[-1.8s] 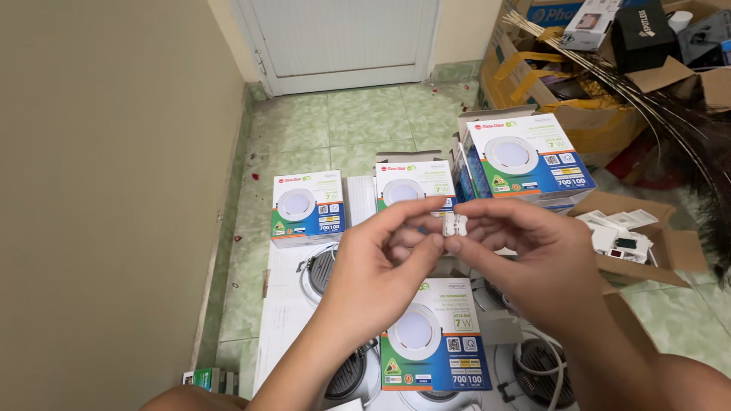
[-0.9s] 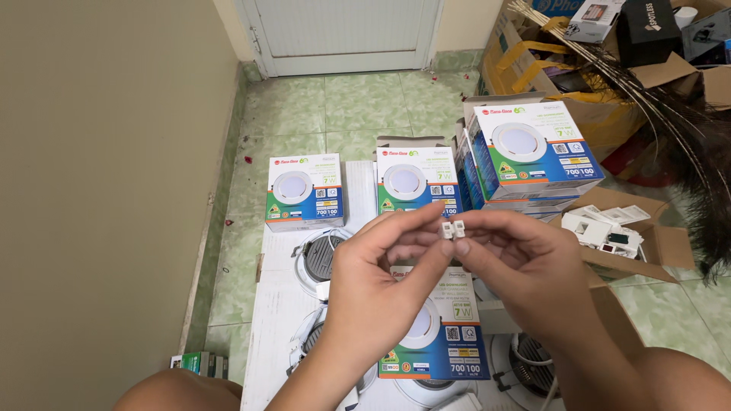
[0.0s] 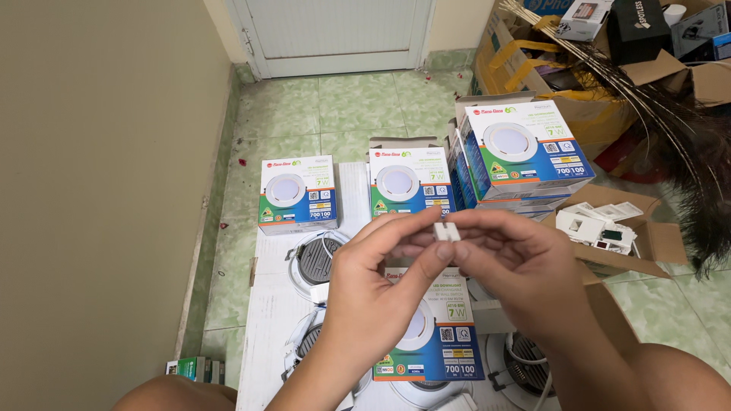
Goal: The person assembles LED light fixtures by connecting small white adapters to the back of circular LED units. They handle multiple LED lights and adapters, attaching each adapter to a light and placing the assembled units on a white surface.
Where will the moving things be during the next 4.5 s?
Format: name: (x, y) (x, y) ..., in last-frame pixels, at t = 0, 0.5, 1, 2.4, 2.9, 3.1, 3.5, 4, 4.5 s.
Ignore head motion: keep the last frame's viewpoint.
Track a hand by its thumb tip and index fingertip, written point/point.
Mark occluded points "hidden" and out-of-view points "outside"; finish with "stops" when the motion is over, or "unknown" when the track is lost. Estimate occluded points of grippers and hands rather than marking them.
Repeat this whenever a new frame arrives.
left hand: (447, 248)/(444, 209) (445, 250)/(445, 212) (444, 249)/(444, 222) (445, 248)/(444, 215) (444, 250)/(438, 218) (448, 253)/(442, 221) (449, 257)/(443, 227) stops
right hand: (453, 254)/(449, 222) (461, 251)/(450, 247) (453, 256)/(449, 231) (453, 257)/(450, 217) (447, 255)/(453, 220) (449, 254)/(455, 219) (446, 257)/(456, 226) (447, 256)/(460, 220) (450, 259)/(465, 234)

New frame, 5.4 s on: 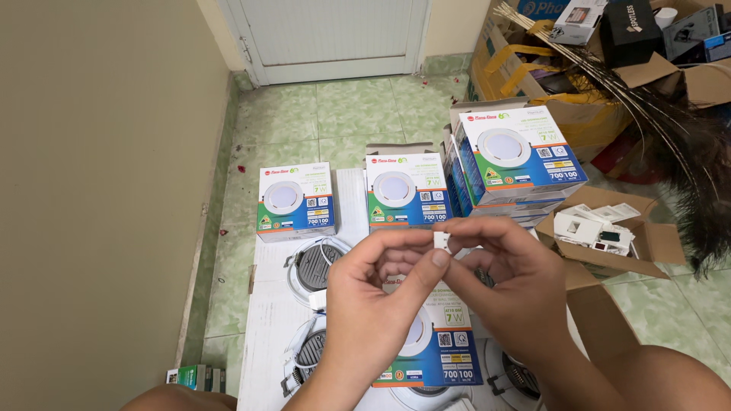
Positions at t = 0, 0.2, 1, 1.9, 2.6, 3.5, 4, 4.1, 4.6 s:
small white wire connector: (441, 241) (438, 240) (468, 238) (473, 305) hidden hidden hidden hidden hidden
blue and white LED downlight box: (425, 330) (425, 330) (425, 330) (438, 281) (437, 278) (429, 279) (429, 280) (429, 274) (321, 196)
left hand: (443, 259)/(434, 239) (443, 257)/(429, 232) (388, 275)/(355, 267) (403, 302)/(393, 255) (401, 295)/(390, 255) (389, 270)/(399, 264) (391, 294)/(385, 261) (398, 319)/(393, 233) (285, 186)/(287, 169)
right hand: (439, 262)/(449, 234) (441, 262)/(447, 231) (468, 255)/(469, 237) (476, 325)/(461, 282) (486, 264)/(498, 219) (471, 282)/(454, 264) (463, 295)/(451, 274) (463, 295)/(452, 267) (557, 284)/(585, 243)

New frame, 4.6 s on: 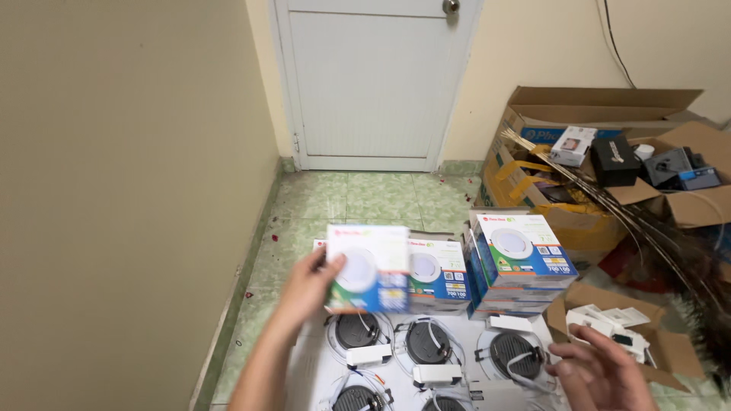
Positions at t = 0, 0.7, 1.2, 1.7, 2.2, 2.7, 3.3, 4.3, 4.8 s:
blue and white LED downlight box: (368, 269) (331, 258) (340, 259) stops
left hand: (344, 258)/(342, 246) (315, 246)/(307, 258) (338, 294)/(318, 271) (483, 403)/(483, 392) (387, 380)/(391, 374) (309, 381)/(307, 367) (321, 379)/(320, 368) (334, 385)/(339, 376) (367, 402)/(372, 395)
right hand: (562, 366)/(582, 332) (590, 364)/(606, 345) (580, 384)/(571, 359) outside/(556, 410) outside/(587, 404) (585, 370)/(569, 354) (563, 391)/(543, 380) outside outside

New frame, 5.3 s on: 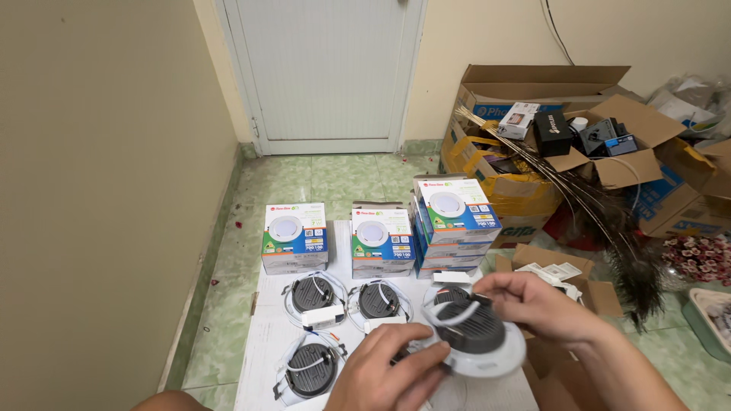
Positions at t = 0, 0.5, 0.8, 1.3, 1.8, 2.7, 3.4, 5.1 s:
round white LED downlight with black back: (473, 331) (408, 240) (389, 230) (386, 248) (395, 246) (396, 247) (391, 247) (403, 278)
left hand: (445, 367)/(443, 346) (375, 251)/(367, 243) (356, 237)/(347, 232) (350, 260)/(344, 249) (355, 258)/(352, 241) (348, 276)/(351, 231) (355, 255)/(355, 267) (388, 272)/(393, 249)
right hand: (483, 308)/(472, 302) (457, 252)/(450, 228) (425, 237)/(429, 216) (419, 258)/(423, 236) (432, 259)/(438, 243) (433, 264)/(433, 236) (433, 252)/(419, 265) (383, 286)/(385, 273)

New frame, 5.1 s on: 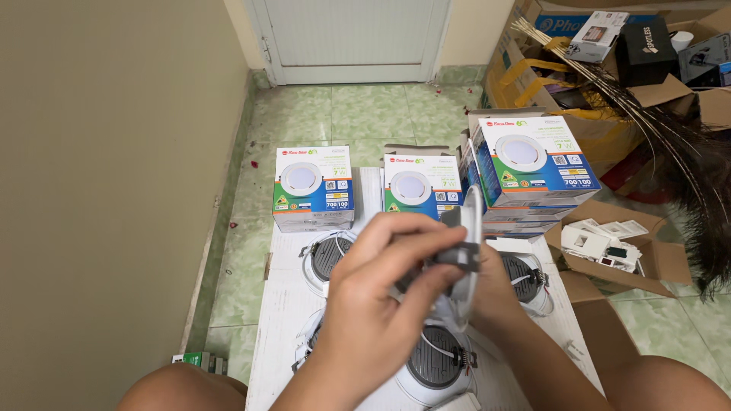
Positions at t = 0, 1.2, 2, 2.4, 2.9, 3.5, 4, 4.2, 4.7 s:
round white LED downlight with black back: (460, 260) (444, 238) (467, 222) (445, 258) (444, 280) (456, 332) (458, 322) (447, 313) (439, 285)
left hand: (450, 264)/(460, 230) (436, 249)/(432, 217) (408, 242)/(393, 193) (389, 261)/(385, 230) (426, 311)/(391, 274) (436, 332)/(407, 292) (442, 324)/(415, 283) (425, 305)/(397, 275) (426, 282)/(404, 265)
right hand: (425, 260)/(427, 244) (473, 251)/(482, 228) (515, 230)/(531, 179) (469, 282)/(482, 242) (478, 307)/(485, 263) (542, 286)/(527, 259) (512, 312)/(502, 251) (513, 328)/(495, 282) (489, 295)/(485, 251)

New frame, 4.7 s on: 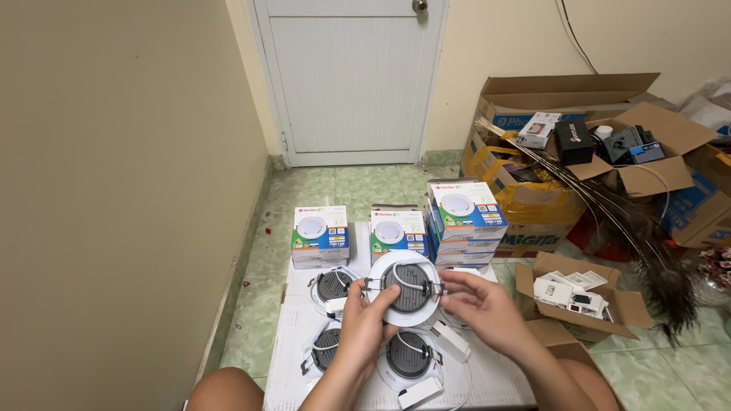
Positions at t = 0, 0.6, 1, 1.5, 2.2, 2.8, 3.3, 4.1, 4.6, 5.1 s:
round white LED downlight with black back: (403, 288) (404, 310) (399, 313) (400, 314) stops
white rectangular LED driver with cable: (450, 339) (450, 336) (485, 309) (462, 280) (429, 244) (438, 243) (427, 243) (436, 242) (436, 239) (442, 241)
left hand: (395, 287)/(382, 280) (399, 302)/(380, 297) (394, 303)/(379, 302) (393, 309)/(371, 314) (408, 222)/(439, 210) (422, 226)/(432, 209) (423, 231)/(428, 221) (418, 225)/(433, 220) (422, 225)/(432, 211) (428, 231)/(434, 211)
right hand: (443, 303)/(441, 273) (445, 345)/(450, 329) (483, 320)/(483, 297) (453, 314)/(465, 279) (422, 275)/(442, 241) (436, 262)/(432, 246) (442, 263)/(434, 249) (426, 269)/(444, 245) (439, 260)/(432, 247) (441, 262)/(428, 247)

